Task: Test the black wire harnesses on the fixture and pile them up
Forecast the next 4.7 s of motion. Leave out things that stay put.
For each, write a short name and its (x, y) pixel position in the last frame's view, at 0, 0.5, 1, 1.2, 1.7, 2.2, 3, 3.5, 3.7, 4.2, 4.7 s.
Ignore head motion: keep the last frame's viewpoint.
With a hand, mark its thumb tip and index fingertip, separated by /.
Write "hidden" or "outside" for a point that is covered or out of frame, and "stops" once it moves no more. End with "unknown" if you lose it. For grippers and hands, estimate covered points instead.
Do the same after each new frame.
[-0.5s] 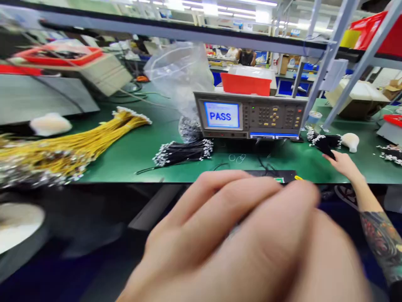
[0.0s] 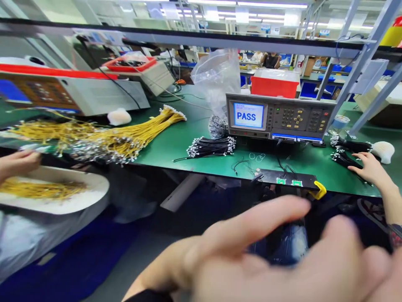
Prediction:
bundle of black wire harnesses: (349, 162) (356, 167) stops
bundle of black wire harnesses: hidden hidden hidden hidden hidden hidden (209, 144) (203, 137) (200, 134) (189, 122) (183, 128)
right hand: (347, 165)/(349, 159) (330, 169)/(329, 168) (329, 169)/(328, 169) (328, 169)/(327, 168) (329, 168)/(328, 168) (329, 168)/(328, 168) (317, 145)/(318, 138) (320, 148)/(319, 140) (321, 147)/(319, 142) (322, 150)/(319, 148) (323, 151)/(321, 150)

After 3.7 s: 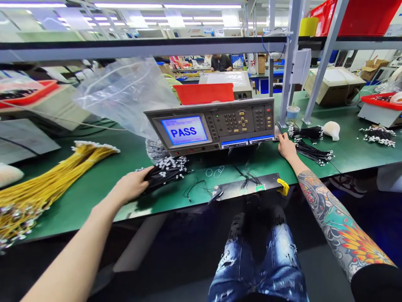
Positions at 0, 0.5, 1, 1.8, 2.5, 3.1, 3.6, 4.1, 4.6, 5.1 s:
bundle of black wire harnesses: (120, 175) (81, 170) (85, 176) (54, 202) (98, 199) (111, 251) (285, 247) (286, 227) (258, 230) (269, 233)
right hand: (280, 143)/(277, 139) (282, 146)/(279, 144) (279, 148)/(277, 147) (153, 203)/(157, 186) (160, 197)/(150, 184) (140, 209)/(139, 211) (279, 231)/(290, 246) (272, 216)/(283, 243) (245, 224)/(252, 247) (255, 219)/(254, 242)

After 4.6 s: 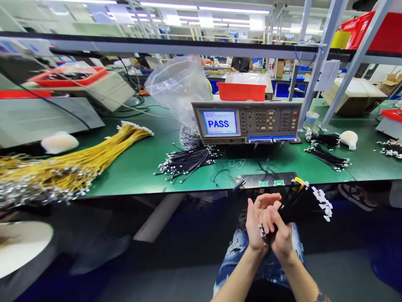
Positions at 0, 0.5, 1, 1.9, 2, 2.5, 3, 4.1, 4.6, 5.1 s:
bundle of black wire harnesses: (287, 211) (295, 216) (299, 206) (269, 236) (268, 236) (261, 237) (263, 229) (259, 209) (255, 206) (255, 205)
left hand: (250, 196)/(269, 198) (246, 199)/(268, 197) (242, 203)/(261, 201) (279, 220)/(275, 236) (276, 220)/(273, 234) (276, 221)/(272, 234) (276, 210)/(276, 223) (269, 193)/(270, 201) (266, 189)/(268, 196) (264, 188)/(266, 194)
right hand: (278, 203)/(279, 226) (285, 202)/(279, 222) (282, 201)/(283, 224) (263, 265)/(269, 264) (272, 257)/(269, 247) (292, 191)/(273, 182) (275, 204)/(274, 207) (279, 185)/(278, 191) stops

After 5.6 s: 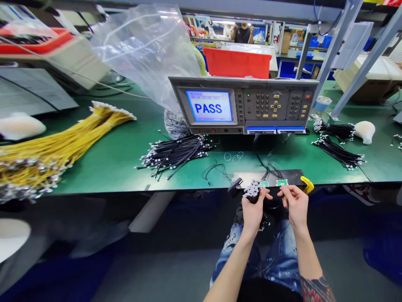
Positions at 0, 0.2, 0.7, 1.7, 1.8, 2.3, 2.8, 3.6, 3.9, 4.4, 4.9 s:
bundle of black wire harnesses: (256, 206) (257, 206) (254, 214) (246, 221) (248, 220) (254, 213) (253, 208) (253, 206) (254, 206) (256, 219) (256, 223)
left hand: (265, 186)/(268, 193) (264, 185)/(268, 192) (269, 195)/(269, 201) (258, 203)/(258, 202) (259, 203)/(258, 200) (270, 193)/(270, 196) (266, 188)/(266, 192) (266, 186)/(266, 192) (266, 185)/(267, 191) (271, 202)/(272, 204) (273, 209)/(273, 215)
right hand: (282, 185)/(280, 190) (283, 186)/(280, 191) (290, 192)/(288, 201) (295, 188)/(292, 192) (288, 188)/(286, 192) (281, 186)/(280, 191) (282, 185)/(280, 191) (282, 185)/(280, 191) (282, 185)/(279, 190) (299, 191)/(297, 199) (297, 187)/(292, 191)

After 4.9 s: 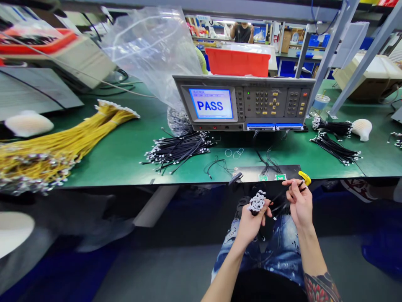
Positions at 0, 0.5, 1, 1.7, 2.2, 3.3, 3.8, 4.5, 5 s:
bundle of black wire harnesses: (256, 215) (250, 211) (253, 206) (253, 200) (254, 198) (261, 223) (259, 214) (252, 210) (252, 208)
left hand: (271, 201)/(272, 207) (262, 195)/(262, 195) (268, 187)/(268, 193) (265, 181)/(265, 186) (265, 180)/(266, 186) (283, 214)/(285, 224) (276, 197)/(279, 206) (267, 195)/(264, 190) (265, 188)/(267, 191)
right hand: (294, 180)/(290, 185) (281, 182)/(278, 186) (281, 179)/(278, 186) (281, 179)/(278, 188) (281, 179)/(278, 186) (276, 196)/(268, 192) (281, 189)/(278, 186) (302, 181)/(299, 186) (285, 184)/(281, 184)

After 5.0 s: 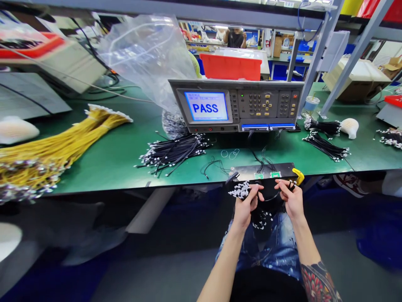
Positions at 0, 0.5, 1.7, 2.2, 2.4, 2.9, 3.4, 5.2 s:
bundle of black wire harnesses: (248, 206) (249, 203) hidden (251, 205) (252, 214) (254, 214) (247, 205) (252, 196)
right hand: (279, 182)/(276, 182) (274, 178)/(275, 183) (275, 176)/(273, 181) (282, 179)/(281, 190) (284, 183)/(285, 190) (278, 185)/(277, 185) (287, 179)/(284, 184) (275, 176)/(272, 182)

